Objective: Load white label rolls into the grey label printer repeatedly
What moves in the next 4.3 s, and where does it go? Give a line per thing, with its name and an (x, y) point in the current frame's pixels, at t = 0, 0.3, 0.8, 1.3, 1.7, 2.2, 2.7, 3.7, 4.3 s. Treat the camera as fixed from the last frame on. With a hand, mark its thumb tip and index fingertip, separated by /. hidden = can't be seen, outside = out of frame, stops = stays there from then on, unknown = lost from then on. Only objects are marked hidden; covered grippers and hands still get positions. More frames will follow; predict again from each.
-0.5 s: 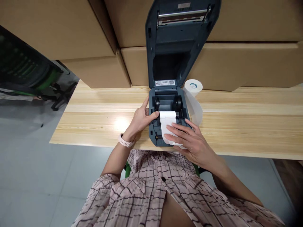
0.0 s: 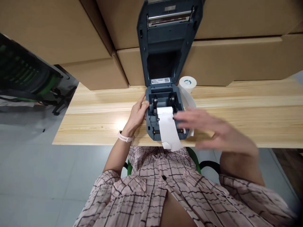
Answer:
grey label printer with hinged lid: (163, 82) (163, 82) (168, 117) (168, 116) (167, 112) (166, 111) (169, 107) (163, 81) (163, 81)
left hand: (149, 99)/(146, 92) (139, 93)/(137, 87) (156, 93)/(152, 71) (176, 93)/(170, 76) (166, 148)/(169, 141) (168, 151)/(170, 146) unknown
right hand: (188, 146)/(176, 125) outside (177, 103)/(159, 94) (171, 105)/(158, 92) (182, 106)/(170, 99) (174, 127)/(164, 122) (201, 126)/(195, 101) (177, 56)/(201, 1) (160, 113)/(152, 109)

